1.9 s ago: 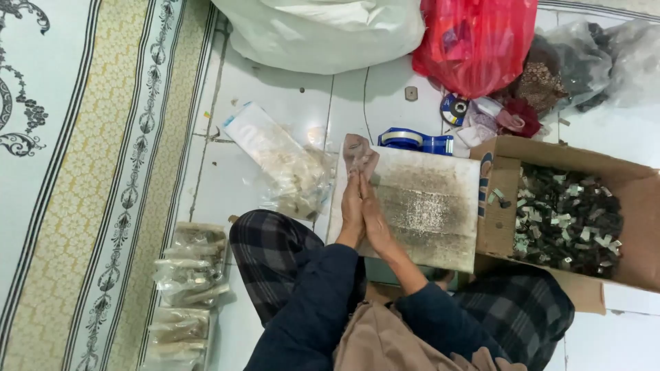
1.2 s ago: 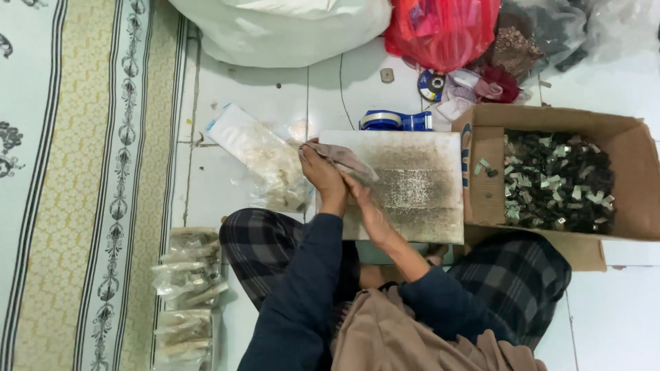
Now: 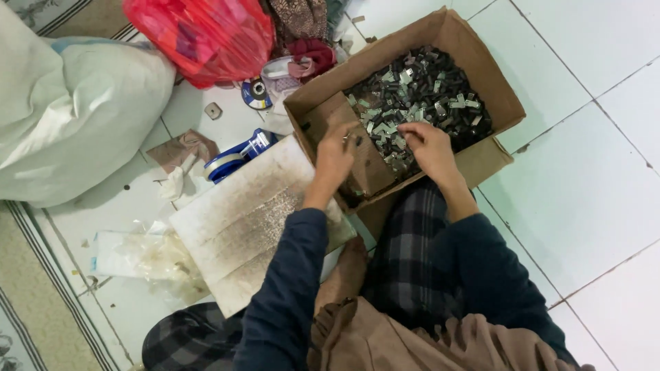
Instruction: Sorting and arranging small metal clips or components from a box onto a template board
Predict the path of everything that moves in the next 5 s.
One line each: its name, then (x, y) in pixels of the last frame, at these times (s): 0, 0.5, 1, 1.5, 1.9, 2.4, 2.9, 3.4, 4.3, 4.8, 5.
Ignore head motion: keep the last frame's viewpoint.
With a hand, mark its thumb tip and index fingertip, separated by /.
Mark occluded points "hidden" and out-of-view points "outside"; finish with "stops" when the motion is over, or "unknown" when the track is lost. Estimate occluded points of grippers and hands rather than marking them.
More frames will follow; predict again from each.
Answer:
bunch of small metal clips: hidden hidden hidden hidden (380, 138) (365, 139) (359, 140) (358, 146) (365, 137) stops
left hand: (356, 141)/(363, 126) (364, 145)/(368, 134) (360, 145)/(363, 135) (360, 145)/(361, 135) (357, 129)/(365, 127) (354, 131)/(361, 127) (351, 133)/(356, 128) (338, 129)/(341, 125) (352, 134)/(356, 132) (353, 128)/(360, 129) (354, 130)/(362, 129)
right hand: (405, 135)/(397, 126) (385, 136)/(389, 129) (382, 139)/(384, 132) (385, 133)/(385, 130) (377, 128)/(377, 125) (374, 132)/(361, 123) (380, 133)/(376, 124) (377, 139)/(374, 134) (370, 133)/(370, 126) (368, 132)/(365, 118) (372, 129)/(369, 116)

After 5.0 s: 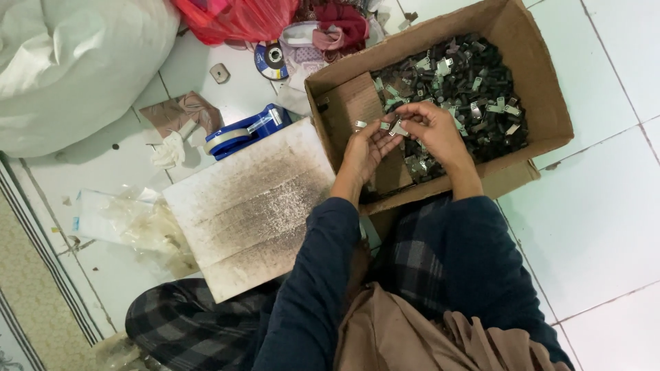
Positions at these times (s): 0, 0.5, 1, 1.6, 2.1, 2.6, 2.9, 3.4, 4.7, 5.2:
bunch of small metal clips: (392, 128) (317, 177) (267, 212) (267, 212) (267, 212) (267, 212) (267, 212) (267, 212) hidden hidden
bunch of small metal clips: hidden hidden hidden hidden (408, 142) (406, 142) (405, 145) (379, 153) hidden hidden
left hand: (378, 120)/(386, 120) (303, 180)/(310, 167) (321, 204)/(324, 180) (395, 152)/(401, 141) (392, 138)/(398, 130) (397, 143)/(398, 130) (398, 142)/(401, 130) (373, 153)/(375, 140) (399, 166)/(404, 157) (395, 166)/(399, 157)
right hand: (401, 124)/(400, 109) (322, 177)/(316, 161) (334, 182)/(324, 170) (419, 147)/(427, 132) (410, 140)/(413, 134) (411, 146)/(407, 129) (413, 145)/(407, 130) (391, 149)/(384, 133) (433, 139)/(424, 135) (433, 158)/(423, 132)

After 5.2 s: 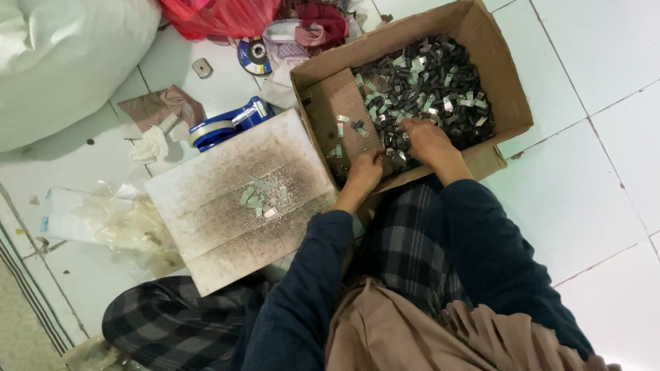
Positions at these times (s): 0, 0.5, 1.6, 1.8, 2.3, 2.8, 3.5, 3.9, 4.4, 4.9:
bunch of small metal clips: hidden hidden hidden (406, 120) (387, 141) (385, 144) (381, 142) (376, 141) (378, 141) (366, 141)
left hand: (379, 158)/(382, 150) (378, 157)/(382, 149) (375, 154)/(379, 147) (377, 150)/(381, 143) (382, 144)/(379, 132) (380, 143)/(378, 130) (385, 148)/(379, 130) (379, 146)/(379, 132) (382, 146)/(376, 130) (372, 145)/(368, 130)
right hand: (412, 152)/(403, 128) (412, 147)/(407, 135) (409, 139)/(403, 127) (407, 129)/(402, 114) (388, 136)/(386, 120) (389, 141)/(387, 121) (388, 141)/(386, 118) (383, 144)/(382, 130) (384, 140)/(385, 126) (376, 142)/(378, 135)

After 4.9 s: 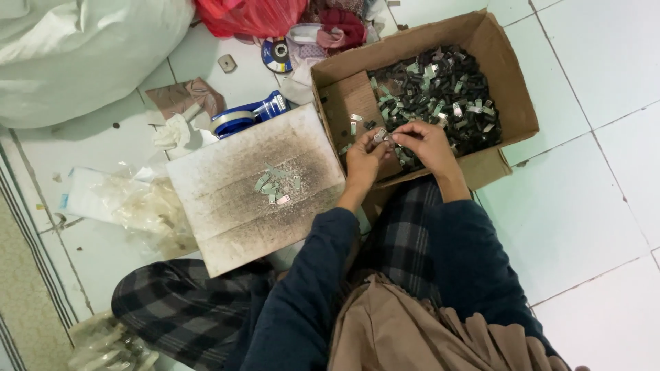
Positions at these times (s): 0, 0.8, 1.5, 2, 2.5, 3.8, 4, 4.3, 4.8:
left hand: (386, 142)/(383, 129) (304, 177)/(309, 160) (386, 149)/(391, 143) (386, 150)/(391, 144) (386, 150)/(392, 144) (394, 148)/(395, 135) (393, 147)/(395, 136) (393, 146)/(394, 135) (386, 143)/(388, 132)
right hand: (391, 137)/(393, 132) (335, 155)/(331, 150) (414, 157)/(413, 142) (412, 154)/(412, 144) (405, 163)/(407, 149) (403, 144)/(402, 141) (402, 142)/(401, 140) (401, 143)/(402, 141) (395, 136)/(397, 139)

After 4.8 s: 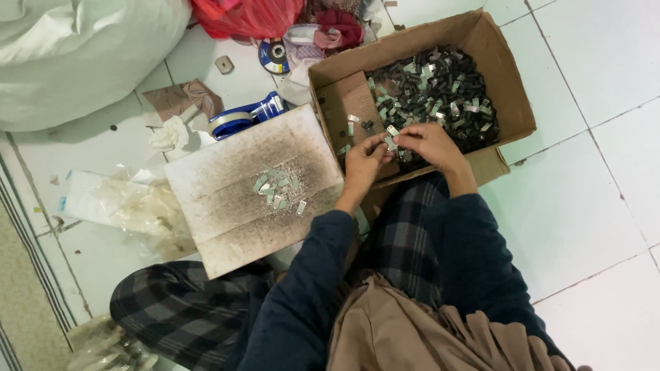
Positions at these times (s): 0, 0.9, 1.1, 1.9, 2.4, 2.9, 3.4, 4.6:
bunch of small metal clips: hidden hidden hidden hidden (398, 140) (399, 139) (399, 143) (302, 193)
left hand: (384, 145)/(386, 134) (314, 176)/(320, 160) (385, 160)/(393, 149) (398, 156)/(405, 144) (393, 142)/(392, 132) (392, 145)/(391, 134) (398, 146)/(394, 141) (295, 200)/(299, 186)
right hand: (393, 139)/(395, 141) (355, 143)/(351, 140) (407, 136)/(407, 131) (413, 153)/(411, 144) (403, 140)/(401, 135) (405, 131)/(401, 130) (404, 134)/(400, 132) (312, 190)/(303, 184)

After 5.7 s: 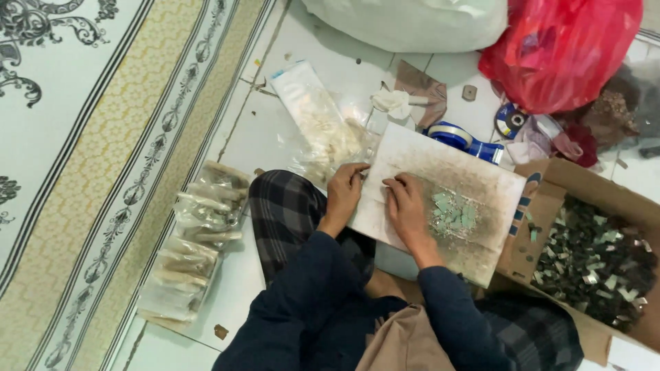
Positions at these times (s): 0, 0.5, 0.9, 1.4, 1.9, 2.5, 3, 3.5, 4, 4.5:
clear plastic bag: (335, 151) (330, 144) (305, 126) (352, 146) (396, 181) (405, 208) (400, 221) (405, 209) (449, 192) (464, 182)
bunch of small metal clips: hidden hidden hidden hidden hidden hidden hidden hidden (462, 198) (490, 192)
left hand: (355, 172)/(368, 166) (345, 159)/(344, 153) (286, 139)/(291, 126) (334, 151)/(347, 139) (382, 179)/(389, 171) (373, 180)/(370, 169) (419, 248)/(405, 201) (390, 222)/(402, 199) (422, 193)/(432, 173) (446, 184)/(455, 165)
right hand: (388, 187)/(385, 180) (378, 187)/(371, 178) (379, 184)/(371, 177) (397, 176)/(391, 169) (429, 217)/(435, 209) (438, 235)/(449, 222) (407, 219)/(425, 199) (410, 216)/(425, 198) (454, 196)/(462, 191) (499, 189)/(502, 184)

